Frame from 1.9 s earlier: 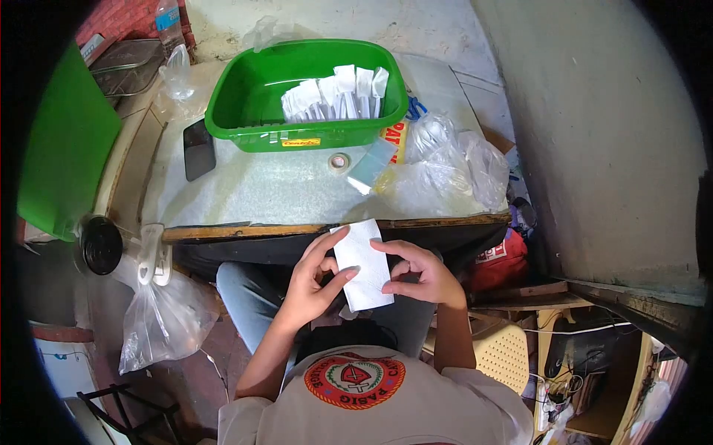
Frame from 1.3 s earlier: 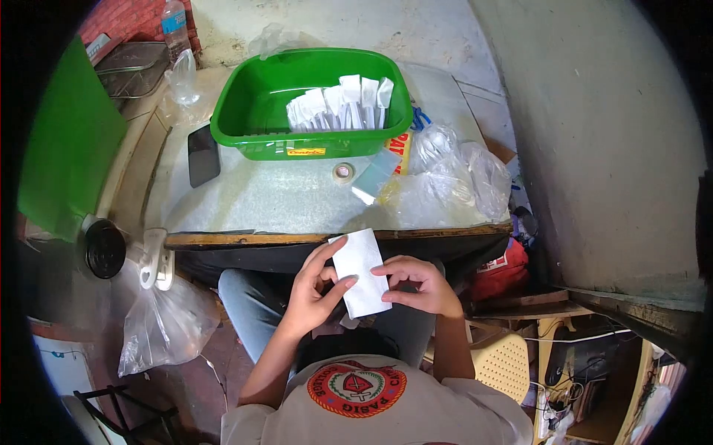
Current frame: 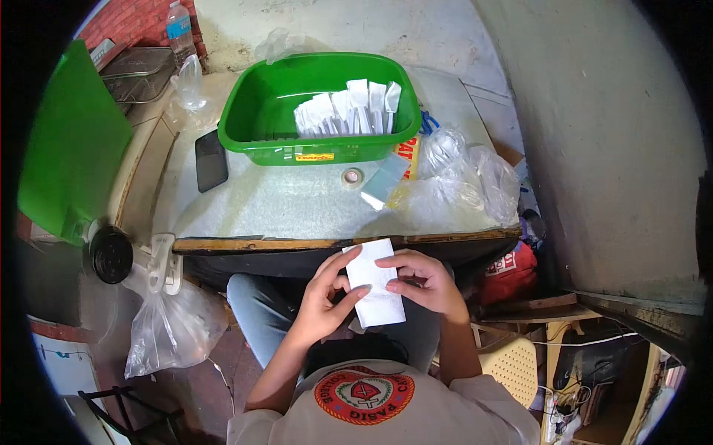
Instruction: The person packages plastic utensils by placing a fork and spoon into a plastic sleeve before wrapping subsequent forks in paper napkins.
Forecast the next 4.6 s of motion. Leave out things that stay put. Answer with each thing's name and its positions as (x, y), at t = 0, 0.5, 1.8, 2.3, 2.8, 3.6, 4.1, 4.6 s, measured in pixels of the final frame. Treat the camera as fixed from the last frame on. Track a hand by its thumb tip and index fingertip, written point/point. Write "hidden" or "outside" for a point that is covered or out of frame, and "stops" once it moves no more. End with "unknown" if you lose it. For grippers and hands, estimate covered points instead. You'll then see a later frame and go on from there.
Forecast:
white paper napkin: (374, 283) (374, 284) (367, 272) (366, 277) (365, 260) (370, 236) (371, 300) (375, 300)
left hand: (362, 292)/(357, 252) (364, 293)/(357, 251) (358, 292)/(343, 238) (357, 295)/(343, 242) (382, 303)/(383, 276) (364, 277)/(369, 261) (351, 295)/(376, 287) (347, 290)/(348, 272)
right hand: (390, 288)/(381, 263) (390, 285)/(381, 261) (388, 289)/(378, 273) (391, 304)/(377, 256) (383, 298)/(376, 246) (374, 299)/(372, 246) (382, 275)/(373, 257) (386, 270)/(384, 264)

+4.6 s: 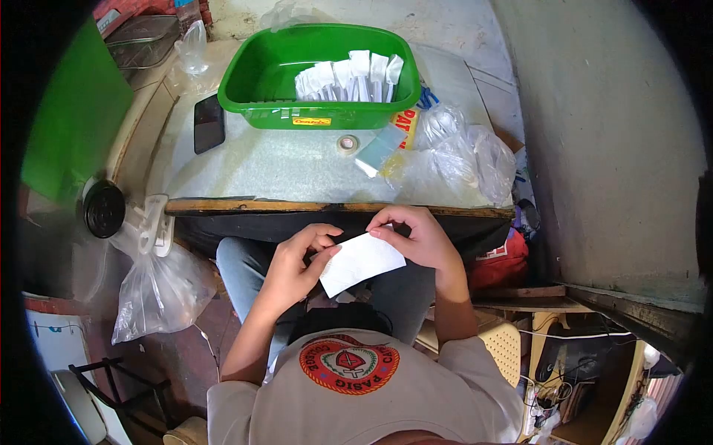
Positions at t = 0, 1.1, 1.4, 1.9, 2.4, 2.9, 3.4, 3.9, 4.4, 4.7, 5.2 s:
white paper napkin: (361, 263) (359, 264) (355, 263) (360, 248) (363, 242) (359, 243) (331, 256) (330, 277) (328, 281) (324, 279) (332, 255)
left hand: (334, 251)/(336, 232) (324, 249)/(327, 240) (314, 249)/(321, 247) (335, 249)/(336, 232) (336, 240)/(354, 229) (330, 229)/(354, 223) (309, 247)/(323, 243) (313, 263)/(328, 265) (311, 270)/(326, 271) (306, 267)/(321, 271) (309, 247)/(327, 242)
right hand: (375, 234)/(373, 228) (375, 240)/(375, 235) (387, 240)/(381, 237) (392, 224)/(388, 225) (381, 234)/(388, 226) (386, 239)/(391, 230) (395, 243)/(395, 234) (444, 203)/(444, 198) (438, 127)/(446, 126) (440, 126)/(448, 127) (459, 160)/(466, 148)

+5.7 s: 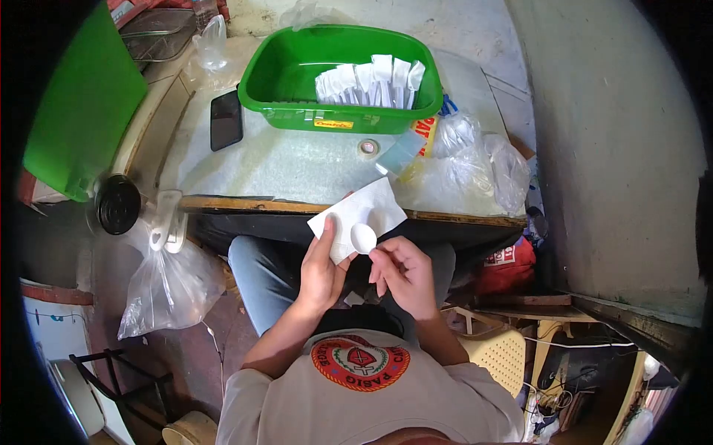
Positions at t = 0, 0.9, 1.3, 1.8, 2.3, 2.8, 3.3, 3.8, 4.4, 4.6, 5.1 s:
white paper napkin: (356, 216) (377, 224) (381, 220) (385, 229) (387, 221) (375, 227) (371, 221) (370, 222) (375, 224) stops
white plastic spoon: (371, 251) (370, 252) (376, 244) (386, 255) (392, 250) (386, 253) (379, 253) (373, 260) (371, 264) stops
left hand: (327, 219)/(350, 203) (343, 226)/(365, 207) (346, 230)/(357, 202) (349, 259)/(364, 243) (364, 241)/(360, 232) (361, 226)/(353, 220) (356, 215)/(339, 201) (355, 219)/(334, 201) (346, 209)/(342, 196) (349, 220)/(366, 220) (347, 220)/(360, 218)
right hand: (377, 254)/(373, 251) (374, 254)/(376, 234) (380, 248)/(382, 229) (390, 257)/(389, 242) (393, 251)/(395, 241) (379, 253)/(387, 241) (372, 248)/(380, 240) (371, 242)/(369, 218) (365, 244)/(362, 231) stops

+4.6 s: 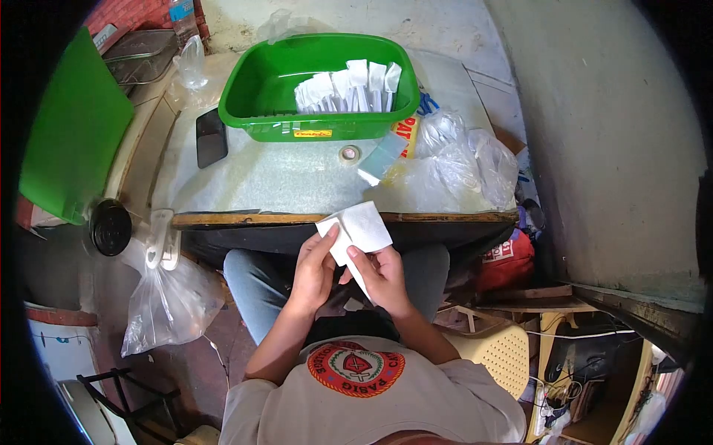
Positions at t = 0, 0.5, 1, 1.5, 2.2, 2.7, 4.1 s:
white paper napkin: (355, 231) (355, 235) (358, 238) (356, 241) (349, 239) (319, 248) (324, 259)
white plastic spoon: (355, 271) (355, 273) (359, 276) (360, 276) (352, 275) (325, 282) (325, 291)
left hand: (330, 228)/(348, 226) (328, 228)/(340, 225) (335, 225)/(337, 216) (339, 236)/(345, 232) (328, 231)/(334, 225) (297, 244)/(302, 241) (305, 254)/(309, 251)
right hand: (352, 250)/(347, 238) (351, 255)/(347, 239) (355, 254)/(352, 240) (355, 256)/(352, 242) (358, 257)/(356, 244) (509, 158)/(508, 155) (492, 163)/(490, 144)

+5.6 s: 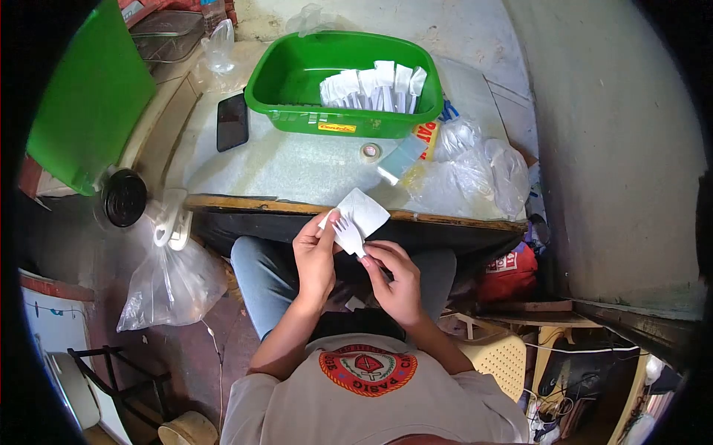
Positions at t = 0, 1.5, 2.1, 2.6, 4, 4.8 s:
white paper napkin: (360, 214) (348, 215) (350, 216) (338, 216) (351, 222) (347, 232)
white plastic fork: (358, 249) (343, 249) (354, 246) (341, 246) (359, 255) (358, 267)
left hand: (332, 217)/(340, 211) (319, 216)/(329, 215) (338, 225)/(341, 213) (335, 229)/(328, 199) (346, 222)/(363, 203) (352, 230)/(374, 223)
right hand: (367, 260)/(366, 245) (354, 260)/(352, 252) (364, 255)/(363, 249) (348, 259)/(347, 247) (364, 260)/(358, 247) (365, 267)/(352, 265)

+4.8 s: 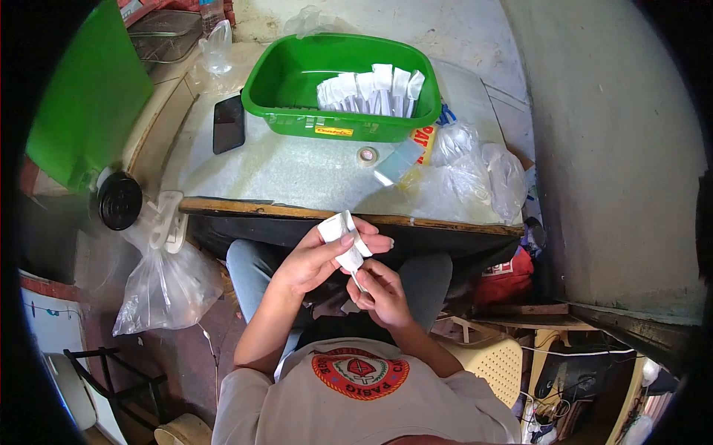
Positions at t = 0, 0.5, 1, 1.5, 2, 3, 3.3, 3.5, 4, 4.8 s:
white paper napkin: (344, 238) (339, 242) (336, 235) (341, 231) (355, 244) (353, 260) (350, 260) (349, 261) (351, 267) (350, 261)
white plastic fork: (354, 273) (354, 274) (353, 266) (337, 276) hidden hidden hidden (326, 302) (326, 307) hidden
left hand: (349, 236)/(371, 229) (358, 251)/(376, 238) (367, 226)/(380, 224) (357, 231)/(371, 222) (354, 249)/(367, 227) (352, 265)/(365, 249) (352, 269)/(369, 251) (352, 270)/(370, 255) (361, 270)/(373, 254) (360, 264)/(353, 247)
right hand: (361, 272)/(348, 270) (364, 277)/(347, 286) (359, 274)/(344, 279) (373, 259)/(378, 248) (362, 252)/(370, 246) (361, 257)/(369, 255) (364, 261)/(362, 247) (359, 271)/(348, 257) (369, 267)/(359, 257) (368, 259)/(361, 249)

